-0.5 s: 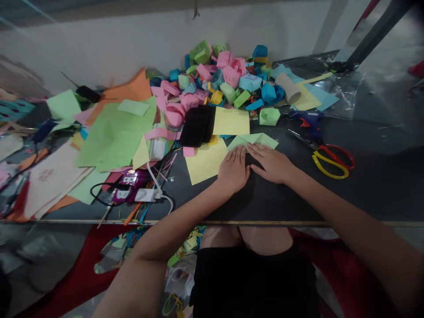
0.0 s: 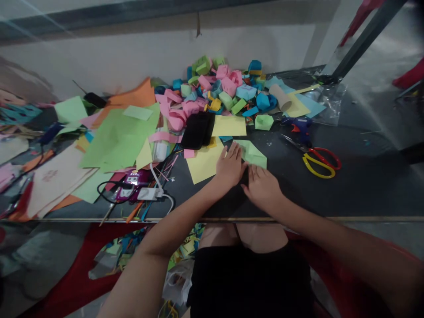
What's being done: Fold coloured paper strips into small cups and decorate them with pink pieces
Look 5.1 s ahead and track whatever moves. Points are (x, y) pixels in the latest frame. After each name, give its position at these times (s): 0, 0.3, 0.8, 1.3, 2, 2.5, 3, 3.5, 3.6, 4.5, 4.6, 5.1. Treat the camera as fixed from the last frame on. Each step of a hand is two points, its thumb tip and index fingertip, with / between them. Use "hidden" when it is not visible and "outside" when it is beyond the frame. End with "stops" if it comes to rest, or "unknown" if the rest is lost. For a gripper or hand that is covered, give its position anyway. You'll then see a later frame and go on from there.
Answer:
light green folded paper strip: (250, 153) (252, 166) (250, 158) (249, 157) (248, 158) (249, 155) (247, 155) (247, 156) stops
left hand: (245, 161)/(242, 149) (246, 168)/(252, 153) (248, 168)/(249, 164) (245, 166)/(247, 166) (246, 167)/(244, 168) (243, 157)/(240, 163) (241, 156)/(233, 160) (241, 159)/(244, 158) (241, 159)/(244, 158) (243, 170)/(244, 158) (242, 171)/(243, 158) (244, 158)/(243, 161)
right hand: (243, 182)/(248, 167) (255, 181)/(241, 179) (255, 165)/(251, 164) (255, 164)/(247, 163) (254, 164)/(248, 165) (254, 154)/(256, 157) (251, 153)/(260, 157) (254, 155)/(245, 151) (254, 155)/(245, 151) (258, 165)/(247, 156) (258, 169)/(247, 156) (250, 162)/(241, 157)

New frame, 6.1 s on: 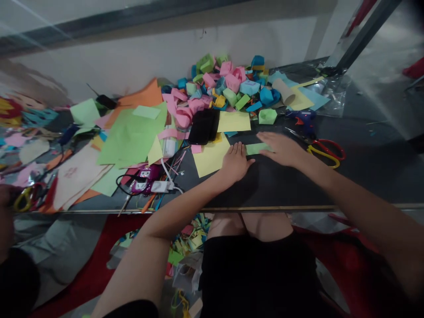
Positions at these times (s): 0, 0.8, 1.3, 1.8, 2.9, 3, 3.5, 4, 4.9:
light green folded paper strip: (253, 148) (256, 147) (259, 144) (258, 144) (251, 140) (255, 126) (252, 134) (249, 138) (238, 131)
left hand: (252, 158)/(244, 145) (249, 145)/(247, 148) (250, 148)/(254, 145) (253, 161)/(248, 144) (239, 134)/(236, 126) (240, 126)/(235, 118) (252, 131)/(248, 130) (252, 127)/(253, 133) (235, 119)/(237, 123)
right hand: (259, 152)/(253, 138) (262, 142)/(258, 143) (264, 136)/(260, 138) (248, 154)/(242, 138) (261, 138)/(259, 144) (260, 131)/(258, 135) (251, 132)/(249, 138) (243, 148)/(245, 150) (253, 139)/(251, 144)

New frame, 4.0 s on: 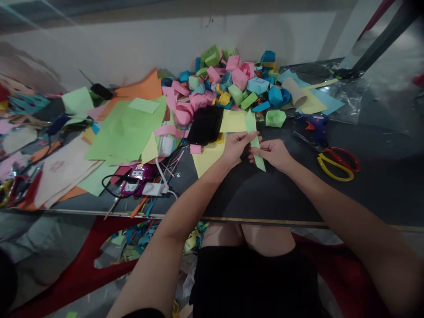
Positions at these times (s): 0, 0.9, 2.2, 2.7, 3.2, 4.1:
light green folded paper strip: (254, 141) (243, 133) (255, 140) (252, 142) (256, 143) (262, 157)
left hand: (258, 130)/(259, 135) (241, 119)/(242, 124) (265, 139)/(257, 148) (254, 130)/(245, 139) (258, 137)/(254, 130) (255, 128)/(252, 140)
right hand: (248, 153)/(249, 154) (259, 143)/(256, 148) (250, 153)/(249, 153) (248, 158)/(249, 157) (249, 156)/(249, 156) (253, 149)/(251, 151)

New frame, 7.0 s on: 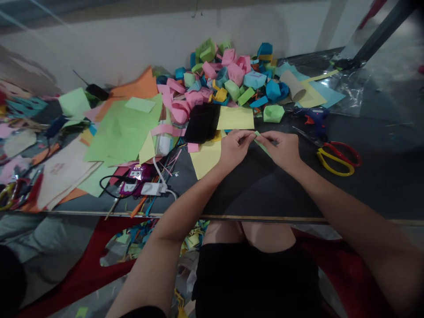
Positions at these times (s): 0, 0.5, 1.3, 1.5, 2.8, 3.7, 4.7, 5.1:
light green folded paper strip: (262, 146) (264, 147) (265, 151) (267, 152) (262, 131) (257, 142) (264, 132) (265, 133)
right hand: (255, 136)/(256, 139) (253, 137)/(258, 139) (251, 140)/(258, 144) (252, 141)/(259, 145) (257, 135)/(261, 125) (252, 140)/(251, 146) (258, 135)/(258, 138) (259, 134)/(258, 136)

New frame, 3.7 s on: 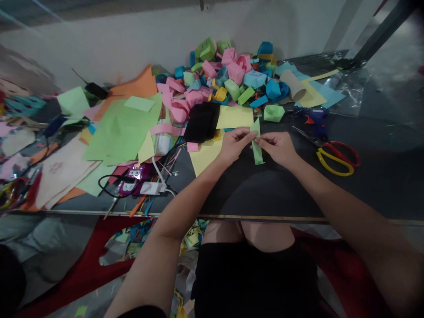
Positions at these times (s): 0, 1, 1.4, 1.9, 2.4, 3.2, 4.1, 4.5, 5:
light green folded paper strip: (256, 142) (264, 132) (265, 133) (271, 138) (247, 167) (255, 144) (255, 154) (256, 150) (255, 146)
left hand: (256, 132)/(255, 138) (257, 133)/(258, 133) (254, 138)/(256, 138) (253, 138)/(266, 126) (245, 136)/(250, 131) (256, 129)/(253, 130) (253, 130)/(250, 132) (254, 128)/(254, 136) (255, 136)/(254, 135)
right hand: (252, 140)/(251, 146) (257, 134)/(257, 137) (258, 133)/(258, 136) (257, 135)/(257, 136) (258, 134)/(264, 144) (253, 142)/(251, 143) (251, 144)/(252, 142) (255, 138)/(257, 138) (257, 135)/(257, 134)

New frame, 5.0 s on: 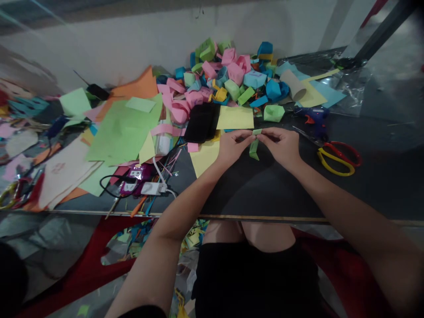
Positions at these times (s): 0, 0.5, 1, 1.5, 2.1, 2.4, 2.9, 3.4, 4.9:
light green folded paper strip: (254, 146) (250, 154) (249, 154) (251, 150) (252, 154) (254, 152) (254, 149) (255, 144) (257, 146)
left hand: (254, 136)/(254, 136) (254, 135)/(255, 137) (256, 136)/(251, 137) (257, 133)/(253, 133) (258, 133)/(256, 135) (255, 131)/(258, 134) (252, 124)/(258, 131) (260, 132)/(258, 144) (260, 137)/(264, 143)
right hand: (257, 135)/(257, 134) (251, 142)/(252, 144) (246, 149)/(253, 155) (247, 145)/(252, 151) (247, 147)/(253, 152) (249, 146)/(254, 150) (250, 144)/(255, 149) (252, 142)/(261, 148) (258, 131)/(257, 132)

